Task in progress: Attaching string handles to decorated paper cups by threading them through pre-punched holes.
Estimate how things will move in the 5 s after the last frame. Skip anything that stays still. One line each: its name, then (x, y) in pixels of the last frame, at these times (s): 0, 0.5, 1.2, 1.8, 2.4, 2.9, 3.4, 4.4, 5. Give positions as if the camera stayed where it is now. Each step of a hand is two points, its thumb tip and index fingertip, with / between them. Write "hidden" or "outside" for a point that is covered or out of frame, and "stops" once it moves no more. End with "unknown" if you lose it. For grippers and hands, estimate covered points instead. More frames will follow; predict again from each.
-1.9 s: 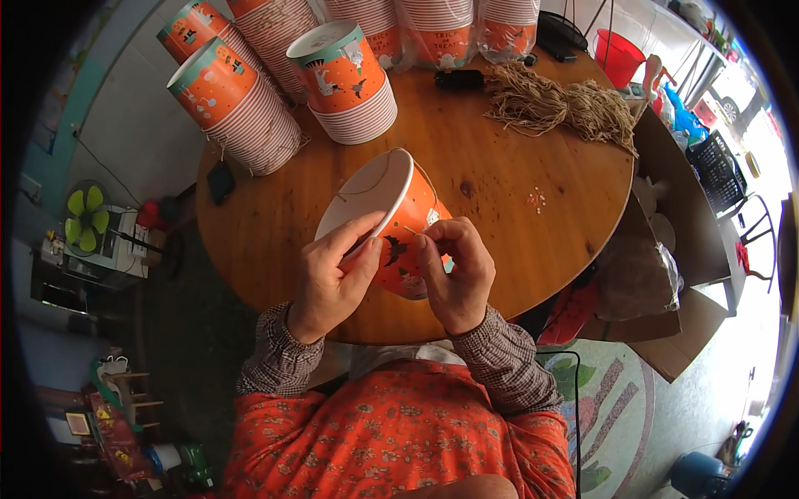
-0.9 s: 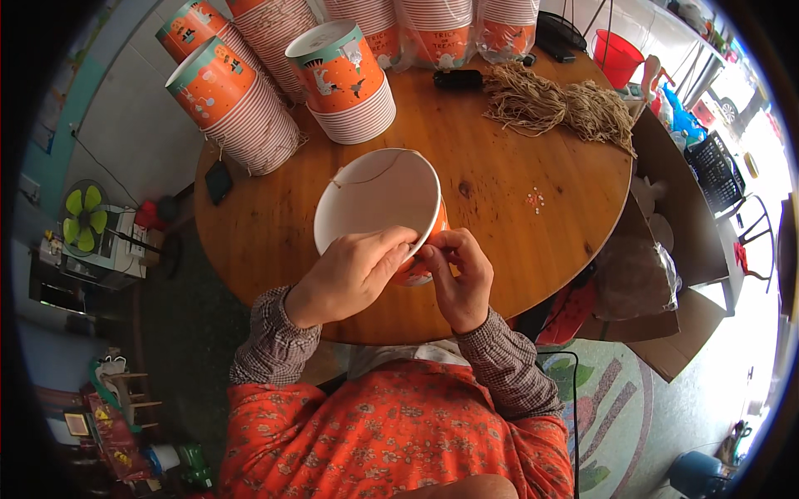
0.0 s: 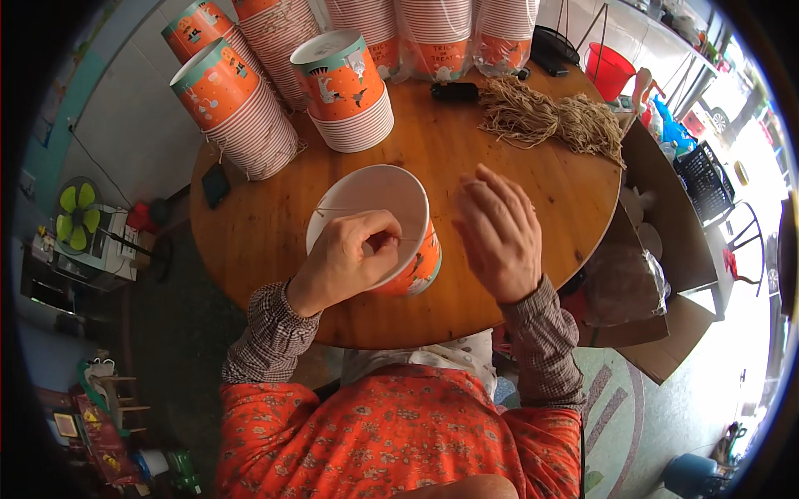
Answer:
orange Halloween paper cup: (377, 221) (381, 228) (389, 220) (398, 219) (402, 213) (402, 214) (402, 213) (405, 218) (408, 217)
piece of twine: (406, 240) (440, 256) (437, 245) (404, 216) (452, 252) (456, 252) (456, 250) (458, 259) (395, 215)
left hand: (391, 241)/(392, 239) (429, 262)/(433, 253) (441, 260)/(438, 253) (451, 251)/(449, 254) (451, 241)/(453, 249) (452, 241)/(451, 248) (453, 240)/(452, 247) (455, 249)/(452, 258) (456, 263)/(459, 260)
right hand: (461, 219)/(466, 197) (445, 268)/(448, 256) (464, 276)/(455, 253) (467, 245)/(466, 234) (481, 247)/(488, 238) (472, 260)/(474, 255) (481, 255)/(483, 249) (488, 267)/(489, 259) (459, 260)/(456, 248)

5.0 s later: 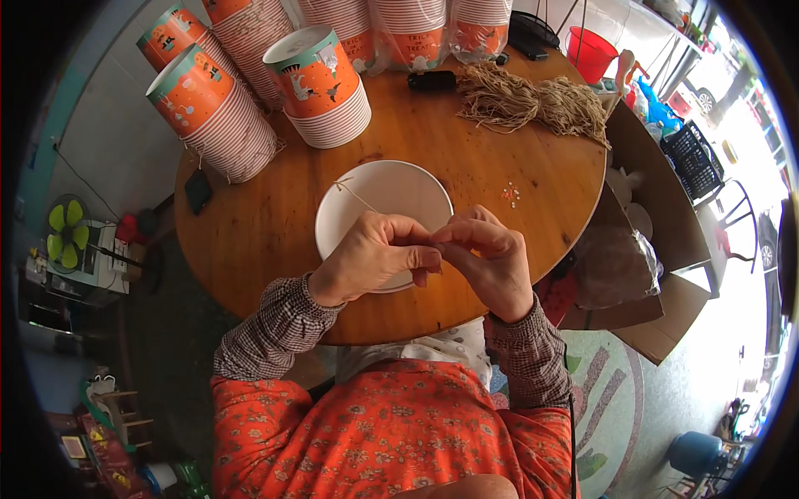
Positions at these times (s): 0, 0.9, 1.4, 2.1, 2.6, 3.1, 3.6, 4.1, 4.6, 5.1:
orange Halloween paper cup: (385, 210) (382, 212) (387, 212) (392, 211) (384, 214) (396, 202) stops
piece of twine: (372, 208) (374, 215) (389, 212) (383, 211) (403, 215) (421, 200) (423, 198) (426, 201) (432, 205) (434, 202)
left hand: (436, 254)/(440, 250) (425, 241)/(436, 237) (415, 243)/(427, 232) (416, 249)/(428, 241) (396, 248)/(408, 240) (392, 250)/(403, 242) (395, 234)/(406, 225) (403, 234)/(412, 226) (404, 233)/(413, 230) (409, 234)/(417, 232)
right hand: (440, 250)/(435, 238) (444, 240)/(439, 233) (442, 246)/(445, 238) (447, 243)/(437, 230) (430, 243)/(419, 226) (418, 243)/(419, 235) (418, 247)/(417, 235) (420, 241)/(421, 230) (421, 243)/(427, 232) (423, 244)/(430, 233)

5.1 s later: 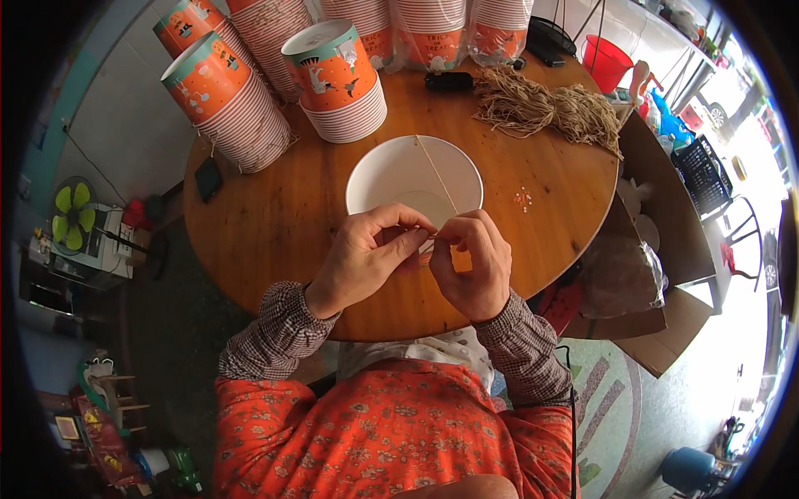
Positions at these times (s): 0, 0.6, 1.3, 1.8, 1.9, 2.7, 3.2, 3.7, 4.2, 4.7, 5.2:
orange Halloween paper cup: (415, 195) (416, 195) (396, 199) (402, 199) (405, 199) (399, 202) (397, 201) (401, 206) (409, 226) (433, 236) (425, 224)
piece of twine: (449, 202) (447, 204) (430, 204) (428, 211) (428, 213) (421, 221) (424, 220) (431, 212) (425, 232) (419, 236) (453, 200)
left hand: (422, 232)/(430, 231) (425, 236)/(431, 231) (421, 229)/(429, 236) (420, 228)/(432, 233) (426, 235)/(435, 237) (425, 244)/(429, 246) (426, 248)/(427, 251) (428, 255)/(427, 255) (406, 242)/(408, 233) (394, 257)/(390, 249) (380, 280)/(378, 277)
right hand: (436, 243)/(444, 232) (436, 243)/(444, 232) (440, 241)/(443, 227) (442, 242)/(445, 229) (445, 239)/(448, 228) (444, 238)/(446, 230) (448, 233)/(450, 228) (457, 220)/(458, 217) (438, 237)/(439, 219) (416, 252)/(414, 241) (481, 163)/(488, 164)

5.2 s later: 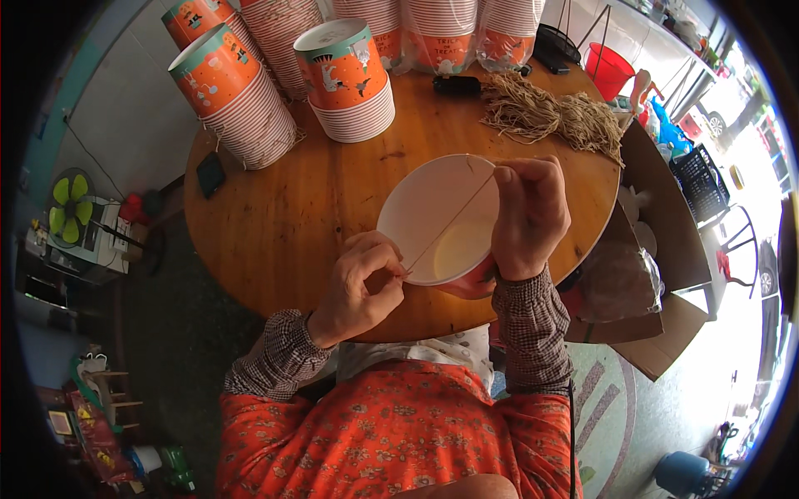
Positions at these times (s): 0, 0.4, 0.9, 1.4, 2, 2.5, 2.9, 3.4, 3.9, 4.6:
orange Halloween paper cup: (443, 226) (416, 208) (332, 143) (199, 37) (212, 66) stops
left hand: (392, 280)/(391, 277) (378, 262)/(379, 260) (251, 187)/(246, 178) (179, 86)/(182, 84) (185, 50)/(159, 44) (286, 57)/(280, 34) (330, 48)/(325, 41) (320, 16)/(315, 14) (319, 43)/(317, 41) (333, 62)/(330, 60)
right hand: (497, 168)/(504, 170) (491, 177)/(491, 177) (450, 222)/(447, 213) (442, 230)/(438, 225) (442, 234)/(440, 230) (449, 224)/(448, 219) (449, 224)/(448, 219) (447, 225)/(446, 221) (399, 173)/(399, 147) (378, 143)/(365, 122)

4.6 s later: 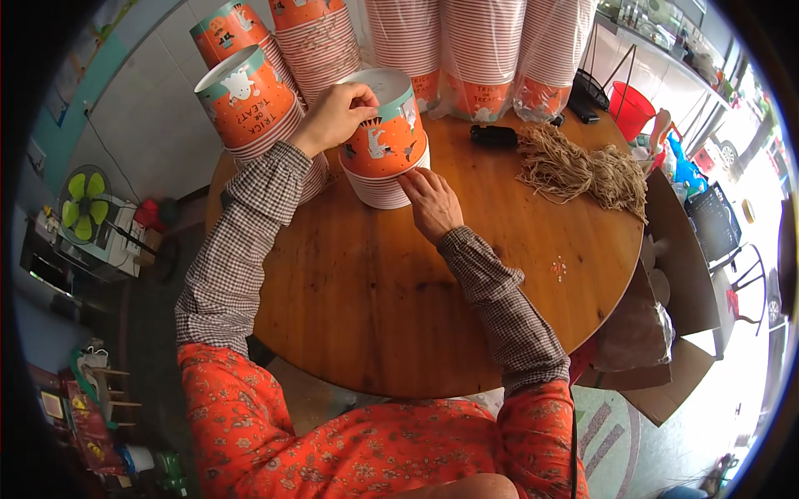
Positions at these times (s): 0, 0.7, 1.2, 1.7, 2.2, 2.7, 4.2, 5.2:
orange Halloween paper cup: (381, 125) (370, 101) (317, 31) (382, 192) (375, 223) (377, 206) stops
piece of twine: hidden hidden hidden hidden (549, 207) (507, 247) (499, 245) (490, 251)
left hand: (374, 110)/(371, 107) (363, 76)/(360, 73) (239, 14)/(249, 6) (325, 220)/(336, 210) (365, 281)/(369, 284) (415, 286)/(425, 282) (421, 259)/(425, 277) (416, 257)/(411, 264)
right hand: (415, 197)/(403, 175) (398, 177)/(388, 157) (424, 164)/(418, 153) (541, 195)/(545, 198) (477, 249)/(480, 244) (448, 291)/(446, 286) (439, 247)/(434, 246) (426, 266)/(427, 259)

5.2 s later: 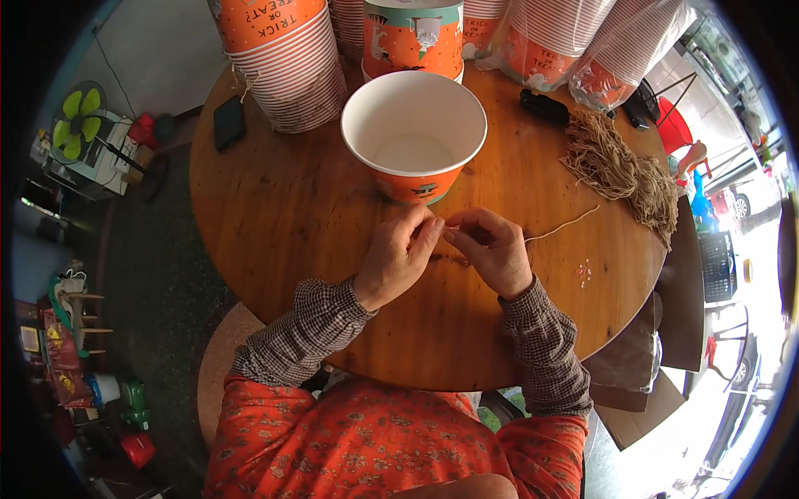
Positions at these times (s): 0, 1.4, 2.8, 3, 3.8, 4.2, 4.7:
orange Halloween paper cup: (413, 137) (419, 137) (473, 157) (451, 155) (455, 147) (459, 149) (461, 155)
piece of twine: (531, 238) (504, 246) (570, 231) (543, 239) (513, 233) (519, 235) (512, 236)
left hand: (441, 224)/(432, 230) (434, 204)/(435, 161) (417, 199)/(407, 189) (417, 197)/(410, 184) (416, 211)/(435, 195) (417, 216)/(446, 200) (426, 215)/(456, 195)
right hand: (449, 236)/(452, 228) (498, 196)/(496, 200) (511, 201)/(511, 196) (477, 210)/(478, 207) (441, 257)/(445, 254) (443, 259)/(447, 253) (444, 265)/(447, 258)

